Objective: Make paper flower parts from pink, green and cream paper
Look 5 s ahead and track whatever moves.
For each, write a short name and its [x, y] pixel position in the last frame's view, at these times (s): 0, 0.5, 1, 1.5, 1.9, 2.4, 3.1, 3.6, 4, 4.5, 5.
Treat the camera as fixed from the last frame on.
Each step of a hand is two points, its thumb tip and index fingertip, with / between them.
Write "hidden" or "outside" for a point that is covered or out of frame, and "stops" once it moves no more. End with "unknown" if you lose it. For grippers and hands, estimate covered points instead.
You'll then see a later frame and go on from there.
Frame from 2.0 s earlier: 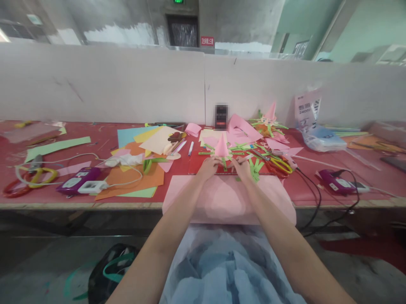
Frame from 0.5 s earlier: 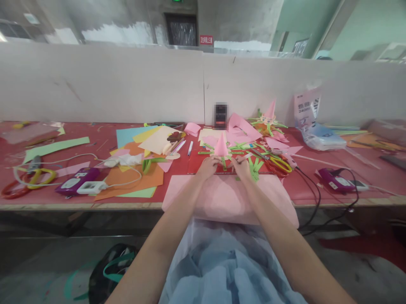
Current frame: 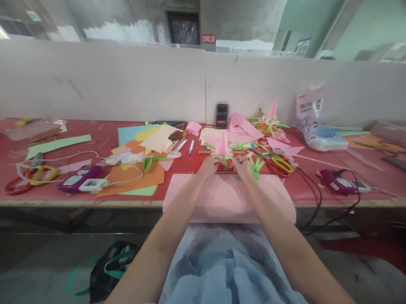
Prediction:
small white glue tube: hidden hidden [253, 159] [247, 159] [248, 162] [247, 162] [247, 162] [247, 162] [241, 162] stops
left hand: [215, 163]/[225, 165] [214, 164]/[225, 166] [216, 147]/[216, 142] [222, 132]/[222, 134] [219, 127]/[220, 129] [218, 124]/[219, 124] [215, 134]/[218, 134] [203, 151]/[208, 153] [201, 152]/[205, 155] [203, 153]/[207, 155] [207, 156]/[211, 155]
right hand: [234, 159]/[237, 165] [236, 156]/[239, 163] [250, 152]/[249, 156] [244, 153]/[241, 154] [248, 154]/[247, 150] [248, 154]/[246, 150] unknown

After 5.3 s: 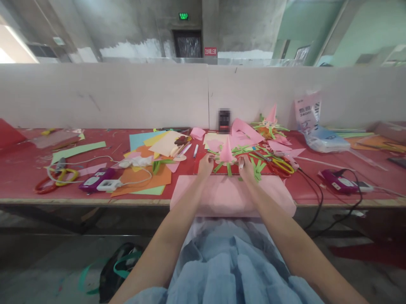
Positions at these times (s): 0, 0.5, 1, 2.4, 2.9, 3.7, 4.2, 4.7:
left hand: [210, 161]/[215, 157] [210, 161]/[214, 158] [210, 162]/[215, 160] [221, 165]/[223, 157] [218, 170]/[225, 157] stops
right hand: [240, 159]/[238, 160] [237, 157]/[233, 157] [238, 151]/[237, 157] [233, 156]/[236, 162] [234, 157]/[237, 162] [235, 157]/[239, 162] [250, 153]/[248, 158] [233, 158]/[237, 164]

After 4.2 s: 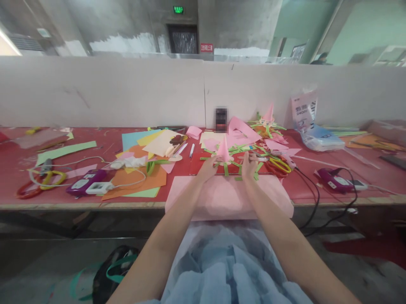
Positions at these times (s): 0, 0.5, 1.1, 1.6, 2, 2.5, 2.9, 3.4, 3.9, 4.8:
right hand: [247, 152]/[245, 157] [230, 158]/[234, 163] [232, 159]/[235, 165] [244, 153]/[243, 159] [244, 153]/[242, 160] [236, 155]/[237, 162] [230, 159]/[235, 165] stops

